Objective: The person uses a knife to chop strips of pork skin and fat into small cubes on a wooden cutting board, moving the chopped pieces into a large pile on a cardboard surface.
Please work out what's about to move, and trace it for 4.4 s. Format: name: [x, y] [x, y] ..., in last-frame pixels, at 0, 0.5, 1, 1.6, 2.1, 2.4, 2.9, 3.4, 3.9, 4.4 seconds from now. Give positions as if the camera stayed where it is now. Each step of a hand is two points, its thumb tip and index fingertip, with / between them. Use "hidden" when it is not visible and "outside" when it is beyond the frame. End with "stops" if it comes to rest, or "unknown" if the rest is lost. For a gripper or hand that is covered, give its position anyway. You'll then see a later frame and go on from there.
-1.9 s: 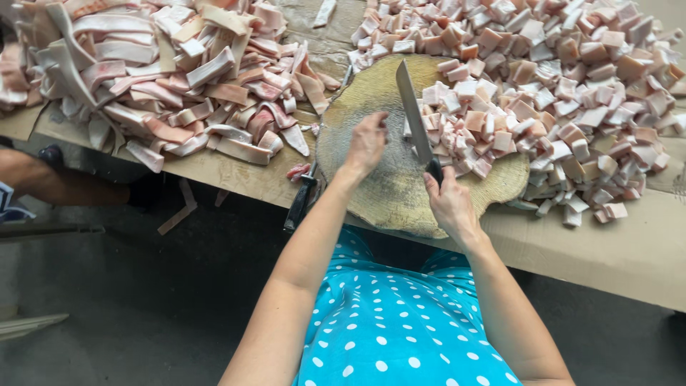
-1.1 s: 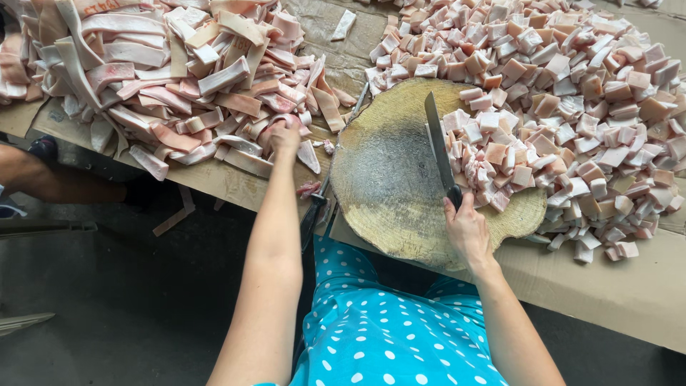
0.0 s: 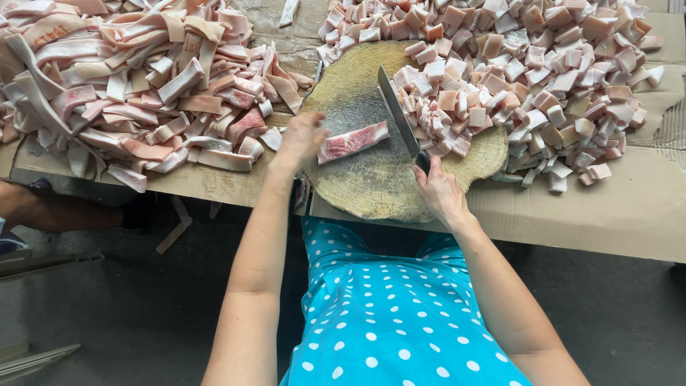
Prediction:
knife with black handle: [402, 121] [394, 150] [384, 149] [369, 107] [399, 161] [372, 113] [404, 130] [385, 158] [363, 130] [353, 90]
pork strip with red meat: [354, 142] [346, 142] [346, 145] [341, 145] [343, 138] [343, 142] [348, 143] [349, 130] [344, 139] [344, 127]
left hand: [325, 129]/[321, 120] [370, 139]/[364, 124] [358, 137]/[363, 135] [366, 138]/[366, 130] [365, 132]/[365, 124] [369, 143]/[370, 129] [355, 157]/[346, 129] [355, 130]/[353, 125] [357, 136]/[354, 139] [360, 139]/[358, 123]
right hand: [414, 168]/[430, 164] [412, 195]/[427, 195] [401, 194]/[416, 190] [387, 150]/[401, 152] [418, 206]/[433, 203] [389, 159]/[404, 156] [415, 178]/[430, 174] [405, 205]/[421, 200] [383, 173]/[396, 168] [372, 133]/[387, 127]

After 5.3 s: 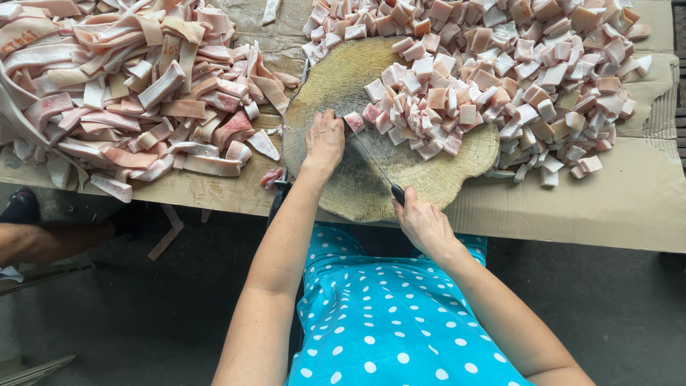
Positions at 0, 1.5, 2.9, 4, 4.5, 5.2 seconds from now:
knife with black handle: [373, 163] [389, 107] [324, 89] [372, 130] [364, 159] [334, 117]
left hand: [340, 125]/[337, 129] [323, 124]/[315, 101] [339, 127]/[337, 128] [329, 123]/[324, 116] [334, 127]/[332, 124] [332, 133]/[334, 134]
right hand: [394, 202]/[409, 197] [404, 159]/[418, 159] [346, 134]/[362, 131] [393, 176]/[405, 176] [387, 207]/[401, 201] [356, 165]/[369, 161]

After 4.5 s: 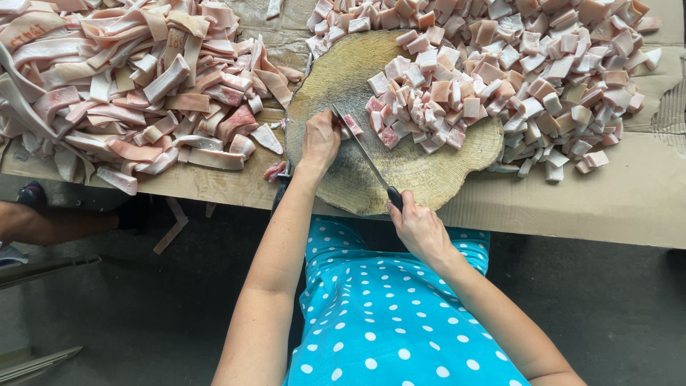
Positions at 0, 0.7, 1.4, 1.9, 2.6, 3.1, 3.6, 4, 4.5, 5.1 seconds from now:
knife with black handle: [367, 157] [337, 114] [395, 86] [338, 132] [381, 119] [380, 124] [386, 120] [375, 155] [345, 105] [370, 123]
small white pointed pork fat piece: [267, 138] [267, 138] [267, 138] [267, 138] [275, 143] [253, 135] [357, 123] [354, 121] [346, 124] [346, 127]
left hand: [336, 124]/[334, 121] [335, 130]/[337, 130] [342, 120]/[341, 116] [255, 135]/[252, 126] [277, 149]/[268, 127] [255, 131]/[252, 132] [349, 121]/[345, 112] [339, 121]/[344, 121] [337, 125]/[344, 120] [338, 124]/[335, 120]
right hand: [389, 205]/[404, 200] [359, 162]/[371, 158] [402, 132]/[409, 139] [366, 172]/[381, 169] [399, 166]/[417, 165] [397, 171]/[414, 168] [405, 171]/[417, 171] [396, 200]/[411, 197] [366, 151]/[380, 150] [387, 167]/[402, 165]

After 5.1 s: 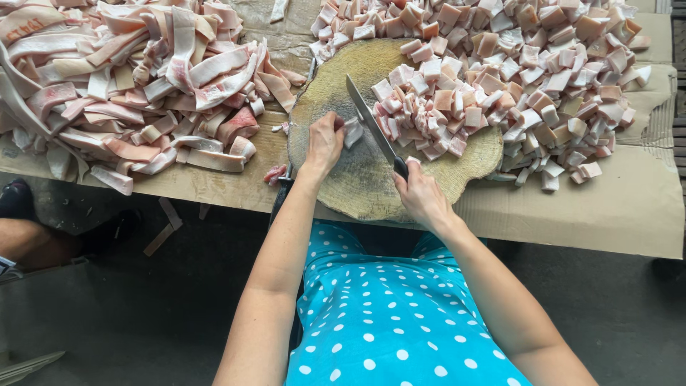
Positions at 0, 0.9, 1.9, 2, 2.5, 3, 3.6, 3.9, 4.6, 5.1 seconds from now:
knife with black handle: [375, 128] [341, 111] [343, 139] [344, 140] [393, 122] [384, 136] [396, 147] [392, 161] [369, 145] [350, 103]
curled pale pork fat strip: [242, 148] [242, 148] [239, 140] [239, 145] [246, 119] [349, 133] [354, 137] [360, 134] [362, 135] [357, 129]
left hand: [343, 128]/[340, 124] [335, 131]/[341, 127] [249, 128]/[245, 119] [243, 142]/[229, 130] [255, 119]/[253, 118] [340, 126]/[337, 140] [336, 136]/[336, 123] [357, 140]/[355, 126] stops
right hand: [391, 172]/[406, 170] [366, 158]/[379, 156] [373, 180]/[386, 179] [374, 180]/[387, 179] [410, 171]/[425, 168] [405, 190]/[417, 191] [410, 197]/[421, 200] [406, 203]/[418, 198] [392, 195]/[405, 187] [375, 157]/[387, 151]

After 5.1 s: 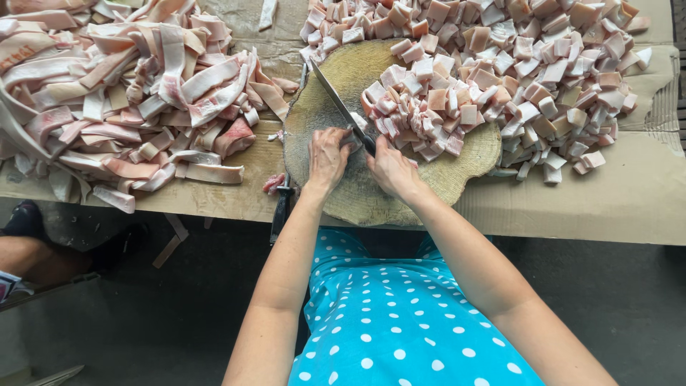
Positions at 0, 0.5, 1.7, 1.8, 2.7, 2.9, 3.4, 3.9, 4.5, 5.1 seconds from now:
knife with black handle: [342, 105] [413, 108] [334, 97] [340, 109] [367, 160] [357, 145] [328, 98] [369, 86] [383, 114] [379, 133]
thick pink meaty pork strip: [234, 138] [234, 138] [234, 138] [234, 138] [234, 138] [234, 138] [234, 138] [234, 138] [241, 133] [310, 128]
left hand: [351, 147]/[349, 133] [341, 142]/[339, 127] [343, 141]/[346, 128] [339, 141]/[345, 126] [338, 136]/[337, 128] [336, 137]/[338, 129] [341, 139]/[339, 130] [325, 113]/[330, 103] [242, 138]/[238, 126] [317, 117]/[309, 106]
right hand: [371, 158]/[383, 151] [423, 164]/[435, 162] [359, 148]/[373, 141] [366, 158]/[379, 152] [390, 209]/[404, 203] [379, 192]/[392, 186] [355, 146]/[369, 140] [385, 144]/[400, 139] [403, 159]/[420, 156] [397, 182]/[411, 183]

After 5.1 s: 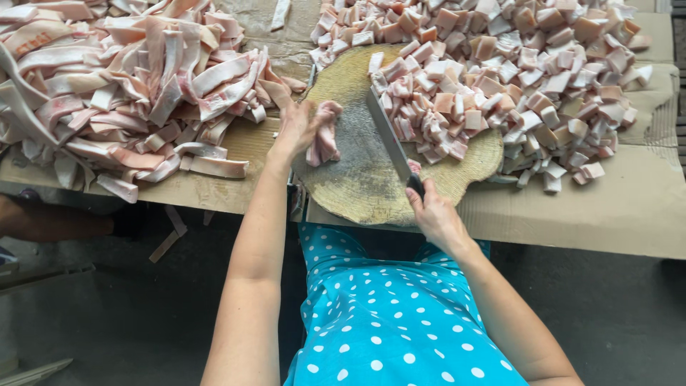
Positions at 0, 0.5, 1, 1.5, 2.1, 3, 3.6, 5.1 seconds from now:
knife with black handle: [391, 139] [413, 136] [409, 141] [394, 161] [374, 136] [408, 132] [388, 167] [391, 151]
thin pink pork strip: [325, 145] [331, 146] [368, 130] [368, 136] [367, 138] [374, 132] [366, 137] [362, 135]
left hand: [329, 120]/[322, 109] [321, 132]/[317, 125] [369, 135]/[373, 123] [367, 136]/[361, 127] [361, 140]/[364, 133] [366, 131]/[367, 120] [355, 137]/[359, 136] [357, 136]/[351, 125]
right hand: [407, 188]/[420, 190] [430, 182]/[447, 182] [425, 191]/[440, 190] [414, 209]/[429, 205] [392, 183]/[405, 177] [425, 183]/[437, 177] [407, 218]/[421, 212] [412, 200]/[426, 196]

